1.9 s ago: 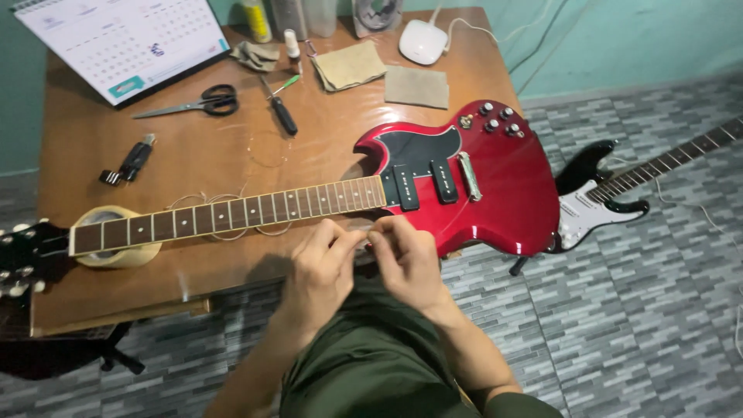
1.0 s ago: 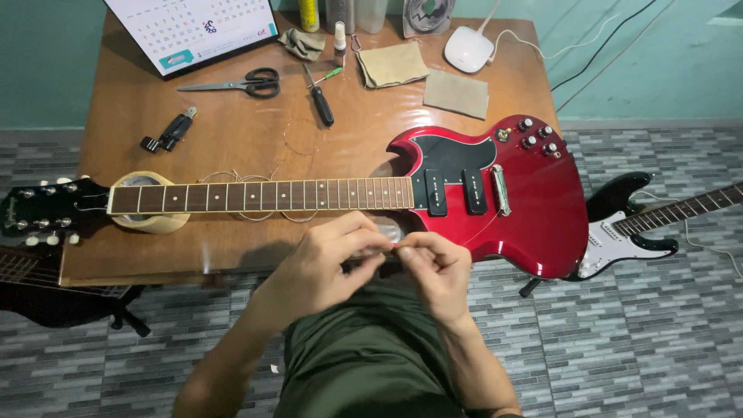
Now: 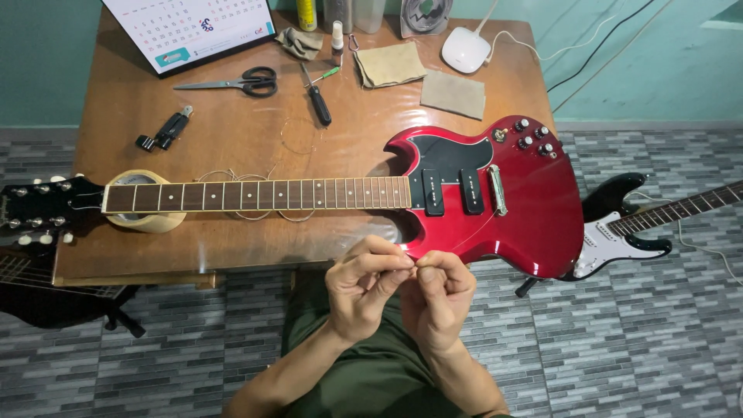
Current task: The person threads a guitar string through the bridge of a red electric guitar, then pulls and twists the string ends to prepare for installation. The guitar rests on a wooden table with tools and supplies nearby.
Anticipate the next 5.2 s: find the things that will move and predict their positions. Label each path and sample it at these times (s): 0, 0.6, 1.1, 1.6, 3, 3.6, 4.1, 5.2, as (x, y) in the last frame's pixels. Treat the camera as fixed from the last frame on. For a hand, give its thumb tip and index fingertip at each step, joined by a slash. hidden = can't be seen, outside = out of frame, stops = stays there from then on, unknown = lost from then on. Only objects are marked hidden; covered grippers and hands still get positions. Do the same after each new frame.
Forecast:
thin metal guitar string: (414, 266) (420, 269) (425, 274) (426, 270) hidden (497, 269) (478, 303) (442, 270)
left hand: (405, 272)/(408, 267) (410, 274)/(412, 268) (413, 275)/(419, 273) (411, 276)/(418, 265) (265, 339)/(262, 338) outside (449, 319)/(461, 292) (438, 299)/(444, 295)

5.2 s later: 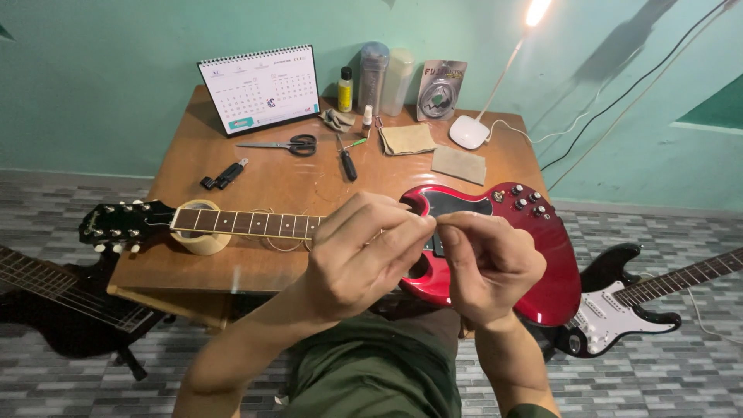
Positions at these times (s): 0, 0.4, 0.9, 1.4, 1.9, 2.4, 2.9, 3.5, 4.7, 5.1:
thin metal guitar string: (434, 223) (445, 237) (440, 233) (442, 241) (446, 250) (449, 255) (435, 251) (427, 248) (397, 201) (387, 218)
left hand: (429, 226)/(432, 217) (441, 242)/(437, 239) (419, 239)/(434, 237) (437, 250)/(435, 242) (439, 254)/(436, 246) (441, 259)/(441, 255) (426, 252)/(425, 246) (423, 246)/(414, 242) (349, 183)/(355, 189) (342, 208)/(369, 232)
right hand: (448, 228)/(446, 220) (458, 240)/(448, 237) (454, 232)/(443, 233) (460, 236)/(446, 235) (461, 251)/(457, 246) (467, 254)/(461, 255) (460, 256)/(449, 252) (431, 253)/(435, 245) (445, 209)/(437, 209) (403, 223)/(393, 220)

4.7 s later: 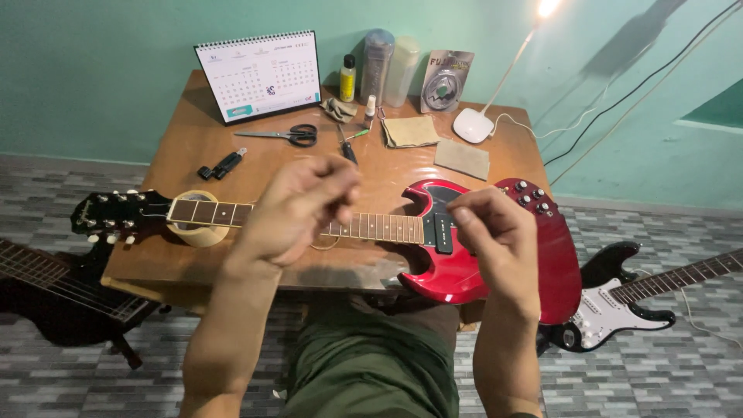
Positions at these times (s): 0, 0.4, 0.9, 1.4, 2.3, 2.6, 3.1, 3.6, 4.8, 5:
thin metal guitar string: (406, 197) (394, 215) (380, 242) (398, 239) (412, 239) (412, 241) (412, 236) (413, 240) (412, 239) (406, 241)
left hand: (356, 179)/(362, 184) (348, 203)/(375, 229) (332, 213)/(358, 237) (392, 245)/(391, 227) (399, 240)/(411, 231) (402, 240)/(409, 239) (403, 235)/(409, 239) (411, 244)/(409, 244) (403, 243)/(409, 233) (400, 246)/(404, 241)
right hand: (456, 207)/(447, 206) (411, 221)/(400, 217) (386, 253)/(389, 245) (397, 245)/(394, 252) (424, 246)/(413, 252) (423, 248)/(412, 254) (421, 235)/(414, 234) (415, 246)/(409, 242) (431, 240)/(420, 234) (423, 242)/(414, 237)

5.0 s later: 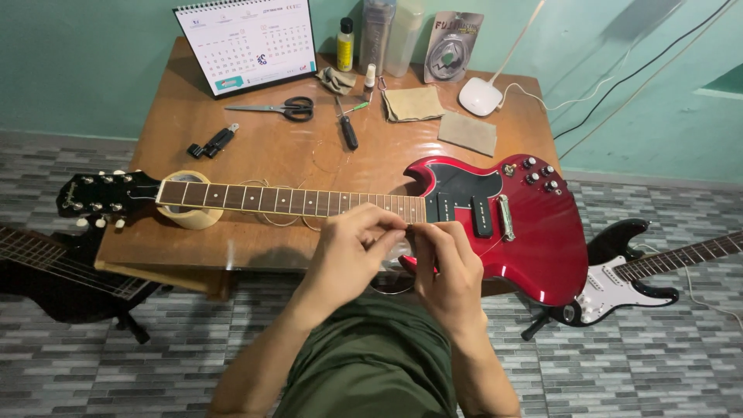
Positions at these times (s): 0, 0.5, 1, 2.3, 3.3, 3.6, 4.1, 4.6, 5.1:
thin metal guitar string: (407, 230) (403, 228) (412, 231) (416, 237) (411, 246) (416, 242) (412, 245) (404, 245) (413, 242)
left hand: (401, 235)/(405, 229) (391, 224)/(397, 216) (398, 231)/(412, 225) (388, 235)/(400, 227) (398, 239)/(410, 272) (391, 243)/(400, 227) (401, 258)/(408, 258) (401, 253)/(404, 258) (390, 244)/(406, 241)
right hand: (426, 231)/(416, 225) (417, 232)/(411, 226) (427, 233)/(417, 229) (429, 238)/(423, 234) (418, 245)/(416, 239) (430, 241)/(423, 239) (418, 243)/(411, 242) (411, 249)/(411, 246) (421, 245)/(416, 243)

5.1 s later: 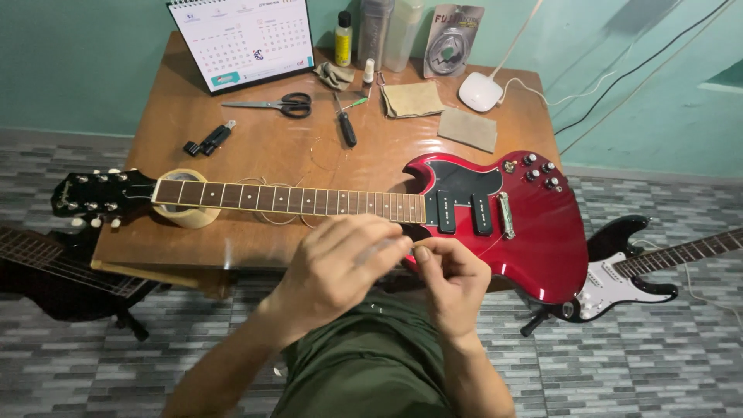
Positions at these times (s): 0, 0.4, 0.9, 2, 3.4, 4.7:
thin metal guitar string: (413, 245) (408, 247) (402, 250) (398, 254) (379, 233) (378, 219)
left hand: (390, 249)/(406, 245) (393, 259)/(407, 252) (394, 245)/(397, 248) (391, 256)/(395, 256) (361, 238)/(371, 248) (369, 211)/(369, 232)
right hand: (421, 246)/(416, 244) (416, 247)/(408, 249) (411, 252)/(402, 250) (405, 249)/(398, 252) (392, 235)/(382, 233) (386, 218)/(383, 223)

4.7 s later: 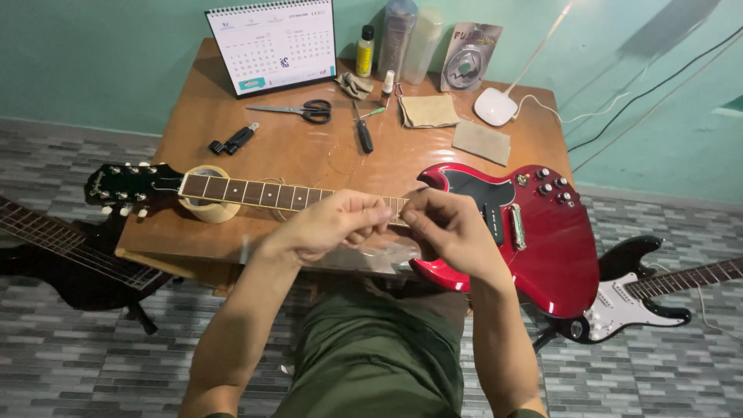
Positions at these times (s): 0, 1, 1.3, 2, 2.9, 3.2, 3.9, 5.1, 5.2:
thin metal guitar string: (397, 217) (350, 166) (330, 182) (390, 183) (403, 202) (402, 206) (412, 224) stops
left hand: (388, 209)/(387, 230) (253, 123)/(259, 135) (271, 131)/(291, 147) (380, 175)/(380, 193) (388, 203)/(392, 224) (389, 205)/(391, 227) (398, 212)/(403, 235) (403, 207)/(404, 234) (403, 208)/(405, 236)
right hand: (405, 216)/(402, 221) (412, 184)/(406, 181) (376, 213)/(374, 219) (393, 183)/(392, 165) (416, 204)/(410, 198) (407, 223)/(411, 201) (429, 227)/(416, 228) (420, 236)/(411, 232) (417, 234)/(412, 231)

